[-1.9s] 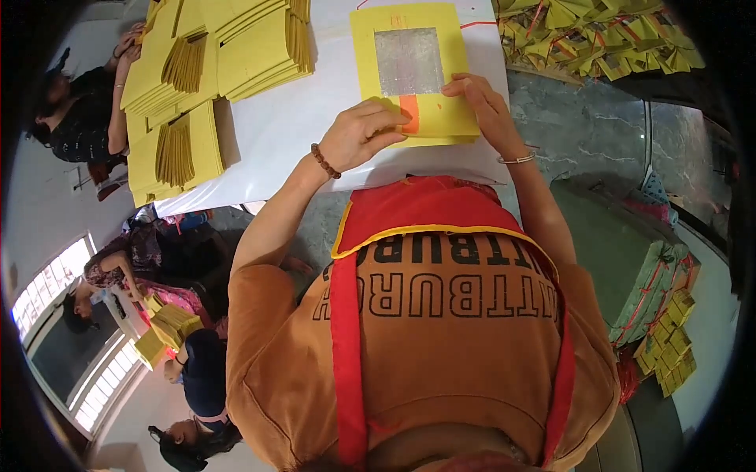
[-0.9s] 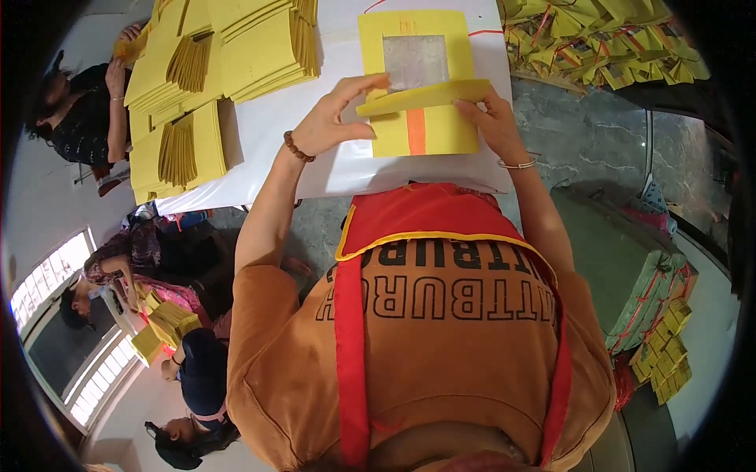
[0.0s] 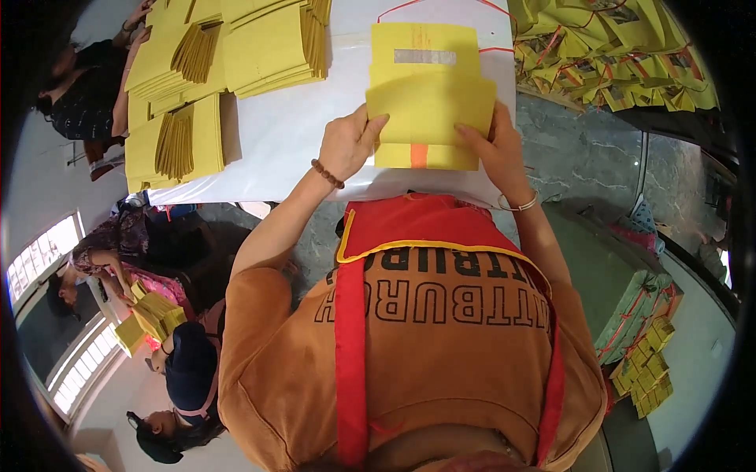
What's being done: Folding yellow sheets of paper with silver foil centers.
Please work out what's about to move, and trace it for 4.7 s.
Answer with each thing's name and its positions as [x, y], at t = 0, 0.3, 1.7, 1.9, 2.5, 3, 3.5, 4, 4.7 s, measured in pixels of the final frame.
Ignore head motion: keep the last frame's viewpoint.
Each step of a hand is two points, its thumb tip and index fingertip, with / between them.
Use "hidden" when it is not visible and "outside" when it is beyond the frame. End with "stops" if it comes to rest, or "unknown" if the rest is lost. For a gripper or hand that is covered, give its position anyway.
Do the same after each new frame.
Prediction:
yellow paper with silver foil center: [428, 99] [424, 94] [424, 79] [426, 80] [426, 79] [430, 81] [422, 67] [279, 53] hidden
stack of folded yellow papers: [274, 53] [274, 53] [274, 53] [274, 53] [274, 53] [274, 53] [274, 53] [274, 53] [288, 59]
left hand: [383, 116]/[375, 123] [382, 103]/[374, 116] [427, 122]/[435, 92] [419, 116]/[428, 88] [420, 144]/[424, 88] [418, 139]/[424, 91] [405, 110]/[422, 79] [268, 69]/[275, 43] [264, 72]/[257, 68]
right hand: [460, 130]/[466, 108] [459, 113]/[466, 88] [419, 120]/[428, 81] [420, 119]/[431, 80] [419, 123]/[429, 86] [455, 125]/[459, 91] [482, 97]/[478, 70] [332, 45]/[340, 40] [307, 56]/[320, 49]

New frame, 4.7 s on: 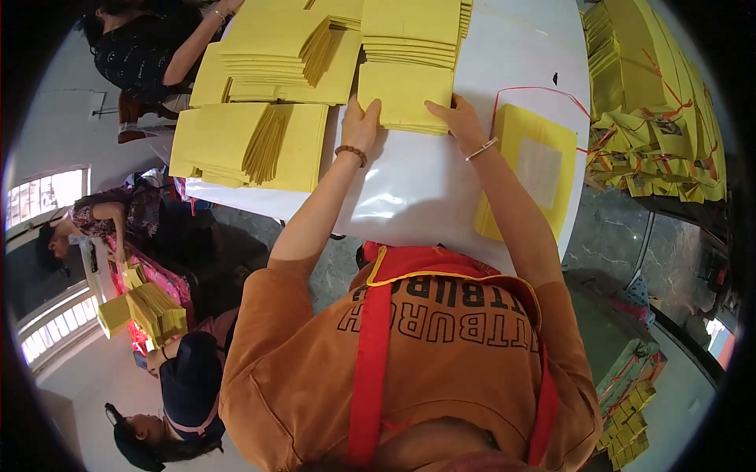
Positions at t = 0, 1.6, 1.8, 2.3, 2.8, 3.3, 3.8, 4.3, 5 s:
stack of folded yellow papers: [405, 98] [405, 153] [406, 145] [409, 124] [423, 124] [420, 136] [413, 140] [412, 142] [408, 105]
left hand: [380, 102]/[364, 92] [387, 188]/[360, 131] [389, 174]/[364, 131] [356, 138]/[345, 106] [386, 137]/[376, 98] [388, 137]/[375, 109] [389, 136]/[368, 117] [394, 134]/[367, 119] [386, 108]/[368, 104]
right hand: [427, 103]/[432, 98] [435, 189]/[443, 120] [431, 178]/[442, 121] [444, 128]/[437, 111] [468, 130]/[436, 121] [463, 138]/[433, 129] [458, 140]/[428, 135] [457, 143]/[428, 136] [434, 100]/[432, 98]

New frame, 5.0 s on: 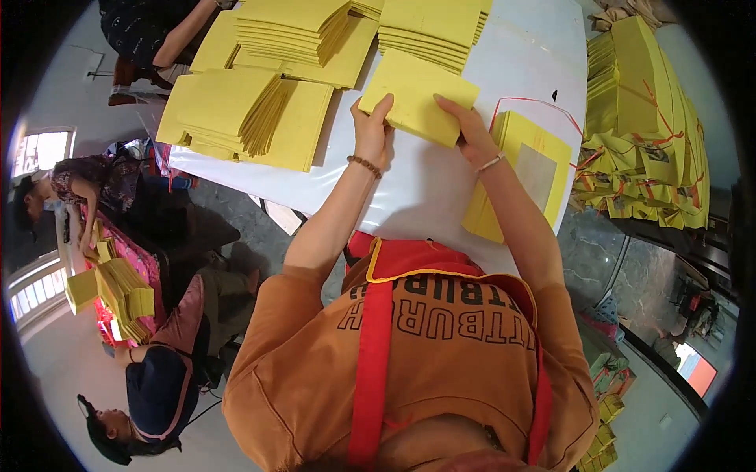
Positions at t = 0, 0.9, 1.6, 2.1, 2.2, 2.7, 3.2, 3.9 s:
stack of folded yellow papers: [417, 97] [414, 84] [413, 75] [419, 90] stops
left hand: [392, 98]/[372, 94] [421, 85]/[416, 67] [421, 98]/[419, 69] [418, 91]/[415, 66] [417, 88]/[413, 65] [486, 173]/[496, 157] [490, 238]/[508, 218] [497, 214]/[500, 207]
right hand: [440, 97]/[437, 97] [422, 85]/[427, 86] [422, 105]/[446, 81] [440, 113]/[452, 85] [469, 125]/[480, 96] [546, 218]/[552, 206] [532, 220]/[535, 212] [556, 222]/[534, 210]

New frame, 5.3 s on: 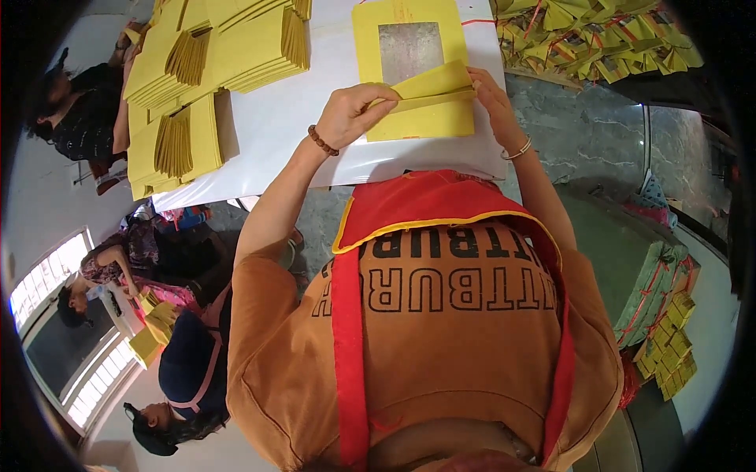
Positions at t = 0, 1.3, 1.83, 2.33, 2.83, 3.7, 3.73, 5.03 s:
left hand: [388, 104]/[392, 99] [384, 108]/[386, 112] [402, 118]/[406, 101] [391, 142]/[420, 109] [391, 142]/[418, 109] [390, 134]/[414, 113] [391, 137]/[414, 113] [372, 102]/[378, 80]
right hand: [474, 85]/[458, 76] [460, 97]/[454, 76] [462, 99]/[455, 78] [462, 97]/[454, 76] [463, 97]/[455, 77] [463, 100]/[455, 79] [464, 100]/[455, 79] [455, 99]/[453, 84]

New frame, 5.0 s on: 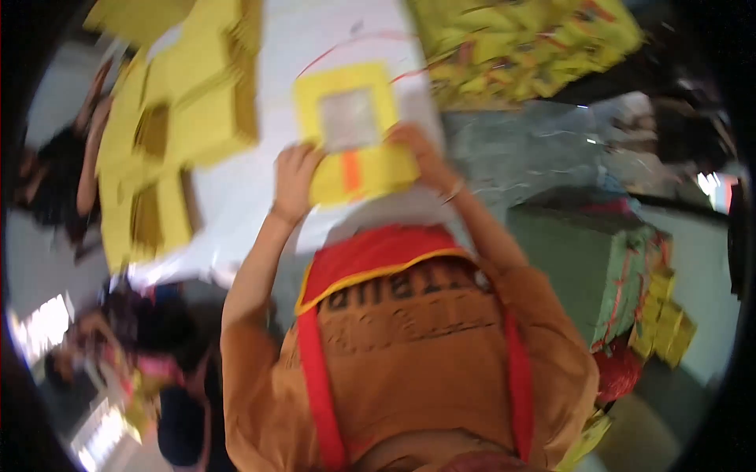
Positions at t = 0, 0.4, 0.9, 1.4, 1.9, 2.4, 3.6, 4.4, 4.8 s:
yellow paper with silver foil center: [351, 132] [367, 132] [359, 146] [335, 134] [349, 131] [346, 137] [333, 127] [347, 116] [358, 110]
left hand: [319, 172]/[322, 151] [318, 173]/[322, 151] [316, 193]/[327, 176] [317, 178]/[318, 170] [329, 198]/[330, 187] [323, 201]/[324, 193] [326, 179]/[320, 156] [319, 171]/[311, 152] [368, 165]/[369, 134]
right hand: [392, 157]/[388, 143] [377, 160]/[373, 150] [386, 181]/[372, 172] [388, 162]/[383, 157] [386, 191]/[382, 168] [378, 180]/[376, 170] [389, 158]/[388, 143] [381, 157]/[381, 143] [381, 155]/[381, 141]

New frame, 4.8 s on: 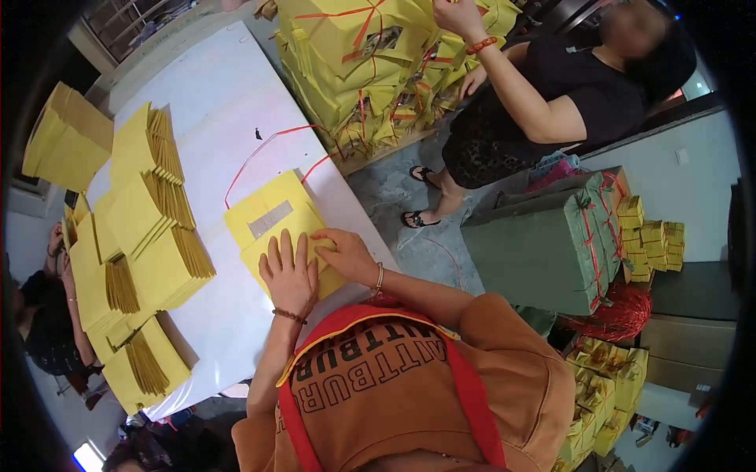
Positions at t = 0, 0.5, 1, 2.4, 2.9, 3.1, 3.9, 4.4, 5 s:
yellow paper with silver foil center: [281, 234] [275, 231] [272, 243] [147, 298] [164, 280] stops
left hand: [312, 261]/[303, 234] [311, 263]/[295, 233] [290, 270]/[274, 242] [162, 285]/[156, 264] [180, 281]/[174, 262] [190, 278]/[179, 261] [203, 274]/[192, 256] [303, 306]/[297, 281] [302, 304]/[295, 289]
right hand: [319, 248]/[315, 235] [297, 291]/[282, 256] [300, 277]/[285, 250] [339, 218]/[332, 206] [338, 220]/[332, 210] [336, 223]/[331, 212] [326, 253]/[318, 243] stops

